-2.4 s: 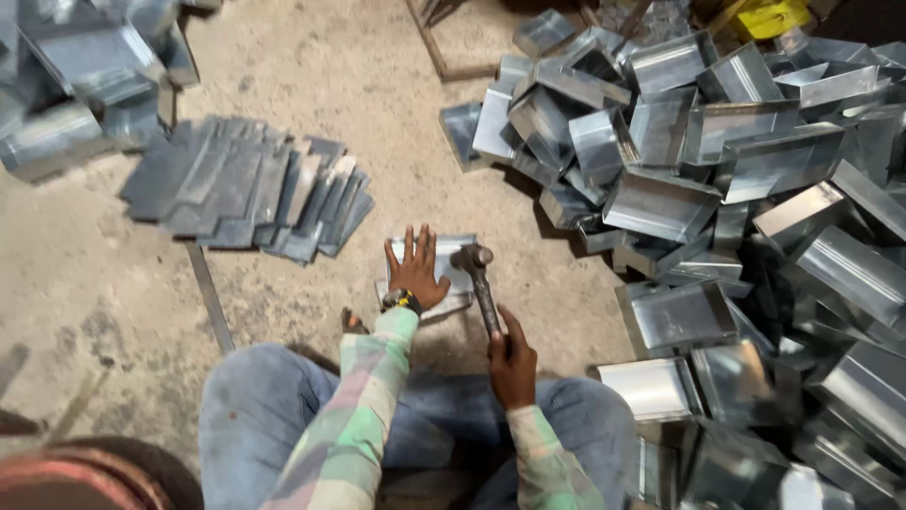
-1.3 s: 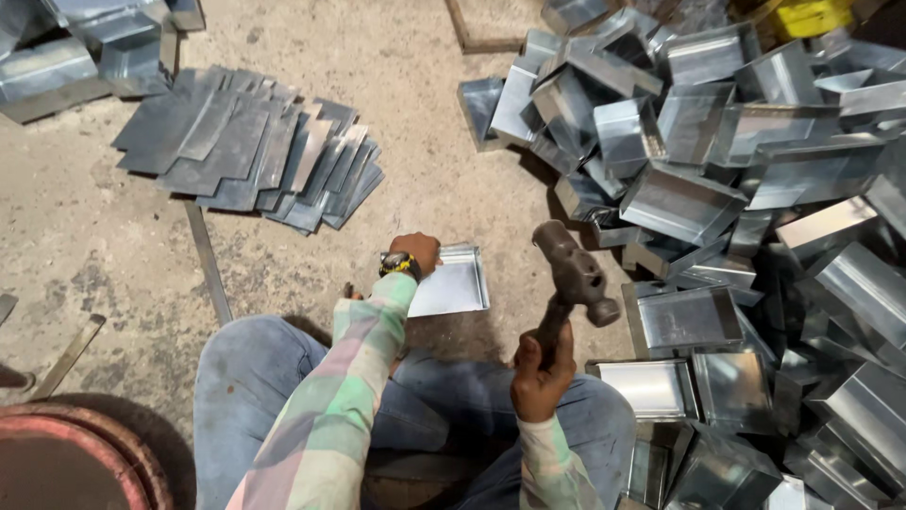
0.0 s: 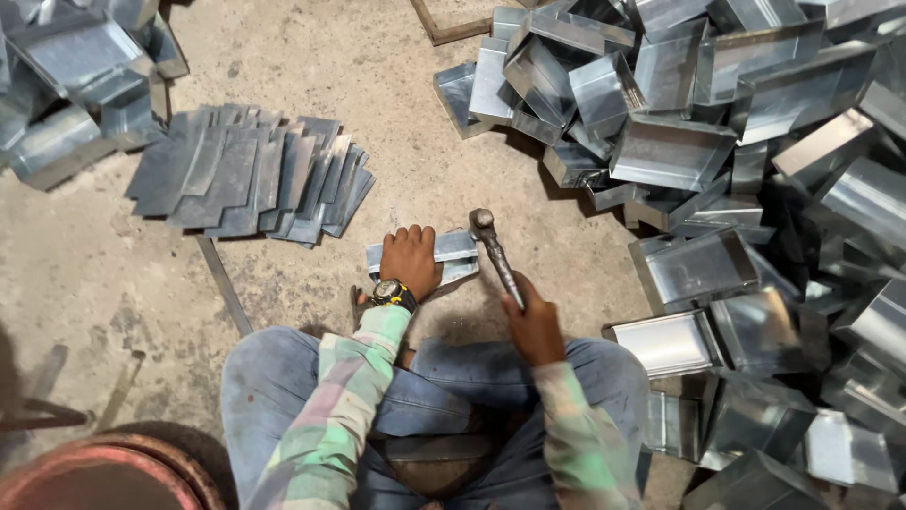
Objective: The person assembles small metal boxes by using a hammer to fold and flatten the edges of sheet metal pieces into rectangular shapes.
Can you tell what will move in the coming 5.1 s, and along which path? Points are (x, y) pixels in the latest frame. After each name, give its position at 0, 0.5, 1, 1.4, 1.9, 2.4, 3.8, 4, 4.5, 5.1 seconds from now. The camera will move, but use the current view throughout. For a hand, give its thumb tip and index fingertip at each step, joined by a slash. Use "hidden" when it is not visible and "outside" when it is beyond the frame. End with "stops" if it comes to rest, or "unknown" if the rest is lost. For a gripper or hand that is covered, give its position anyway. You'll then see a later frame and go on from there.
ball-peen hammer: (498, 261) (501, 261) (497, 263) (587, 306) (472, 284) (422, 288) (498, 264) (550, 293) (488, 273) (500, 274)
sheet metal box with black markings: (423, 256) (422, 256) (422, 259) (438, 264) (438, 260) (444, 254) (421, 252) (401, 269) (402, 265) (407, 261)
left hand: (435, 261)/(427, 242) (435, 260)/(425, 241) (437, 259)/(428, 239) (395, 285)/(376, 257) (409, 283)/(390, 261) (407, 284)/(392, 264) (393, 264)/(389, 246) (404, 263)/(404, 255) (404, 260)/(403, 250) (371, 277)/(344, 249)
right hand: (503, 295)/(511, 269) (508, 296)/(509, 277) (504, 299)/(500, 287) (546, 334)/(544, 306) (452, 321)/(456, 314) (430, 325)/(442, 322) (500, 313)/(508, 285) (523, 333)/(544, 296) (492, 313)/(501, 288) (503, 315)/(502, 301)

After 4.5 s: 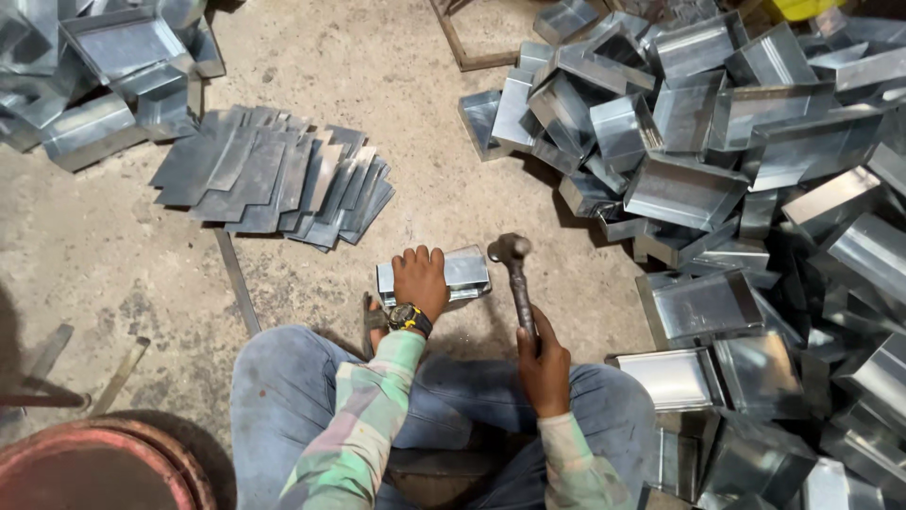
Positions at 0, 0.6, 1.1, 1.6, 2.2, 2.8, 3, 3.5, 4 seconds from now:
ball-peen hammer: (521, 290) (532, 292) (546, 293) (747, 339) (775, 329) (597, 287) (625, 294) (461, 292) (469, 310)
sheet metal box with black markings: (433, 275) (439, 271) (439, 277) (453, 268) (456, 269) (454, 268) (480, 268) stops
left hand: (436, 270)/(436, 260) (402, 284)/(380, 254) (433, 257)/(435, 250) (453, 254)/(459, 244) (448, 256)/(457, 245) (443, 264)/(447, 238) (437, 288)/(427, 259) (439, 283)/(422, 266) (432, 288)/(426, 270)
right hand: (522, 330)/(532, 306) (533, 332)/(531, 319) (543, 333)/(540, 317) (738, 352)/(691, 315) (723, 344)/(753, 300) (587, 337)/(589, 315) (594, 353)/(590, 310) (472, 328)/(474, 313) (474, 348)/(484, 331)

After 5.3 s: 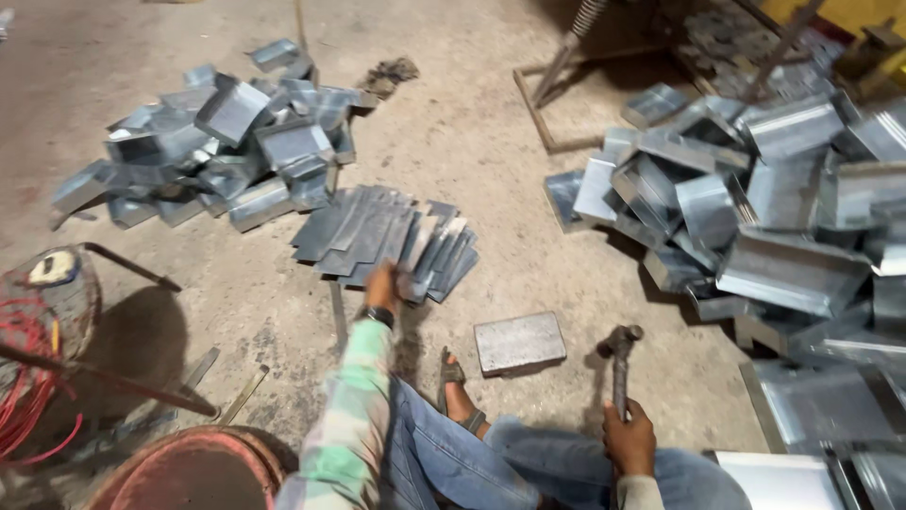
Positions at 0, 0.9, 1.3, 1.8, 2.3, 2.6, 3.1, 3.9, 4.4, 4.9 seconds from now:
ball-peen hammer: (620, 371) (583, 405) (569, 430) (581, 393) (583, 397) (584, 400) (586, 405) (605, 391) (618, 382) (622, 385)
shiny sheet metal box: (776, 482) (776, 482) (776, 482) (791, 505) (697, 424) (686, 419) (594, 341) (559, 359) (555, 338) (550, 337)
rectangular metal anvil block: (520, 343) (522, 354) (547, 357) stops
left hand: (388, 254)/(397, 258) (487, 334)/(478, 334) (646, 413)/(655, 394) (708, 494)/(719, 492) (654, 448)/(693, 400) (668, 456)/(721, 404) (589, 384)/(613, 317) (614, 440)/(617, 428) (561, 380)/(539, 307) (558, 375)/(538, 304)
right hand: (606, 404)/(609, 405) (567, 435)/(586, 439) (557, 433)/(572, 438) (555, 442)/(570, 449) (549, 439)/(562, 448) (556, 438)/(574, 434) (568, 433)/(590, 439) (590, 431)/(606, 428) (619, 419)/(624, 415) (613, 420)/(627, 406)

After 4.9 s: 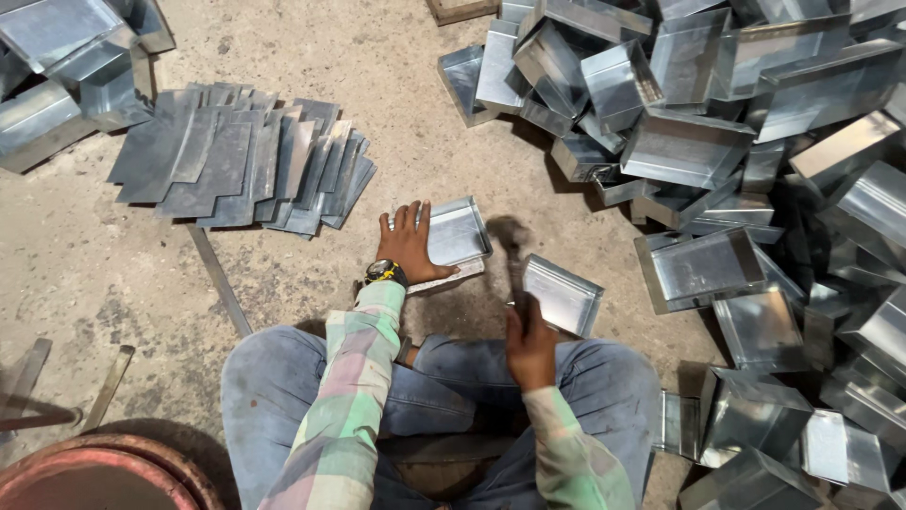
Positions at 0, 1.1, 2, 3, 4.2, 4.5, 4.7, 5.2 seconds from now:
ball-peen hammer: (515, 272) (493, 254) (509, 255) (529, 250) (506, 242) (516, 245) (526, 244) (577, 260)
shiny sheet metal box: (439, 237) (437, 261) (447, 263) (428, 218) (432, 261) (435, 260) (431, 252) (431, 251)
left hand: (453, 273)/(422, 202) (450, 298)/(427, 226) (443, 242)/(426, 229) (447, 229)/(424, 183) (451, 277)/(433, 222) (432, 246)/(429, 217) (419, 226)/(420, 222) (438, 254)/(431, 234)
right hand: (510, 307)/(521, 291) (502, 287)/(513, 269) (513, 287)/(522, 273) (519, 290)/(528, 268) (505, 284)/(513, 262) (516, 283)/(525, 268) (527, 283)/(534, 269) (561, 306)/(568, 271)

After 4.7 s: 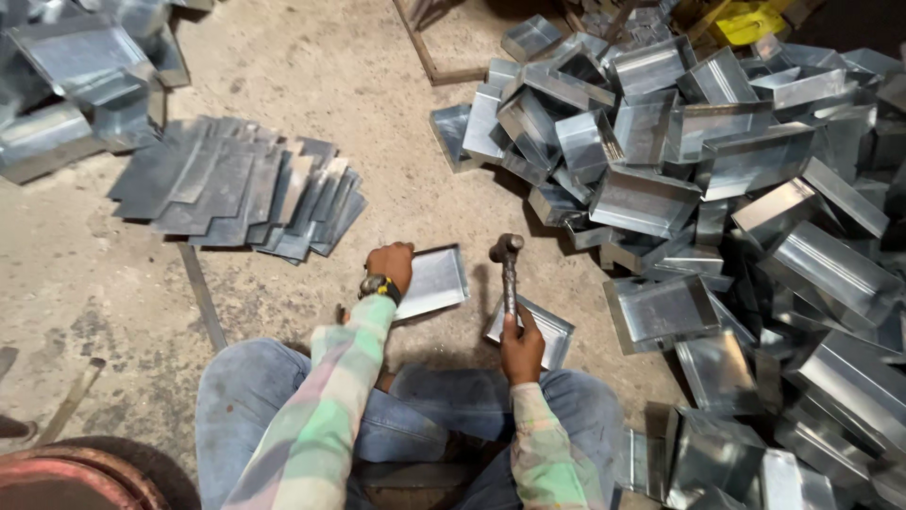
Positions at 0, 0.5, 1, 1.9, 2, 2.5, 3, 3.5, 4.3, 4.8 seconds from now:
ball-peen hammer: (510, 279) (556, 287) (516, 285) (477, 303) (445, 306) (466, 290) (455, 305) (483, 292) (519, 288) (496, 290)
shiny sheet metal box: (420, 282) (420, 278) (419, 276) (431, 282) (452, 277) (451, 275) (442, 273) (420, 282) (409, 284) (409, 285)
left hand: (410, 258)/(411, 255) (428, 283)/(422, 263) (421, 279)/(420, 264) (412, 301)/(395, 282) (413, 303)/(397, 281) (415, 303)/(396, 279) (399, 286)/(387, 259) (402, 271)/(407, 249) (406, 280)/(406, 268) (407, 285)/(406, 268)
right hand: (510, 315)/(517, 303) (541, 329)/(547, 297) (521, 330)/(515, 312) (465, 345)/(478, 320) (455, 341)/(467, 320) (466, 340)/(475, 320) (461, 348)/(471, 318) (484, 335)/(496, 299) (501, 335)/(522, 301) (490, 336)/(504, 305)

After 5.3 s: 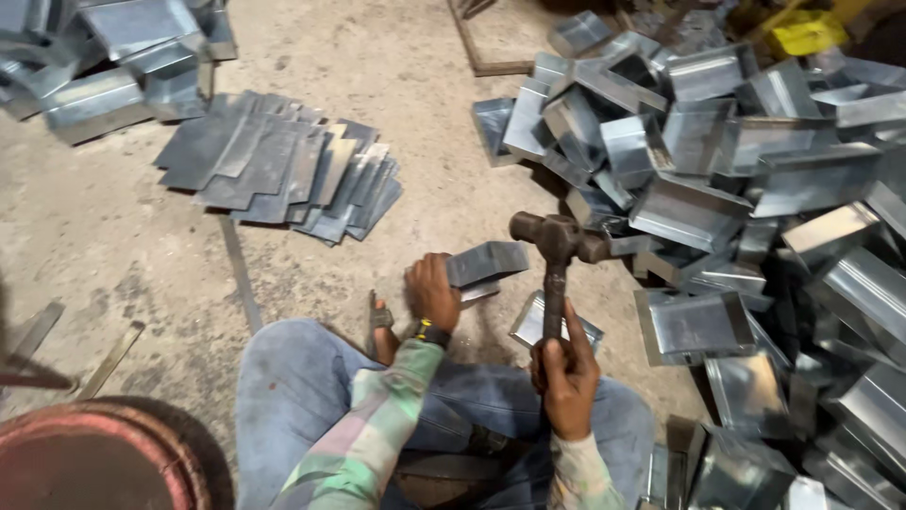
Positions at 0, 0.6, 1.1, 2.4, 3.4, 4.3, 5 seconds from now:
ball-peen hammer: (555, 286) (495, 277) (555, 270) (574, 285) (564, 306) (574, 290) (558, 282)
shiny sheet metal box: (478, 265) (479, 268) (451, 266) (446, 303) hidden hidden hidden
shallow sheet metal box: (555, 327) (555, 327) (555, 327) (555, 327) (555, 327) (568, 315) (468, 271)
rectangular metal anvil block: (477, 277) (477, 277) (477, 277) (477, 277) (455, 273) (460, 280) (460, 280)
left hand: (452, 284)/(445, 257) (451, 286)/(445, 266) (450, 258)/(450, 248) (440, 281)/(427, 286) (413, 259)/(406, 257) (537, 319)/(536, 316) (479, 273)/(453, 235)
right hand: (549, 341)/(566, 301) (496, 334)/(507, 294) (548, 321)/(566, 286) (568, 313)/(579, 292) (548, 327)/(565, 309) (555, 311)/(574, 295) (551, 321)/(565, 293)

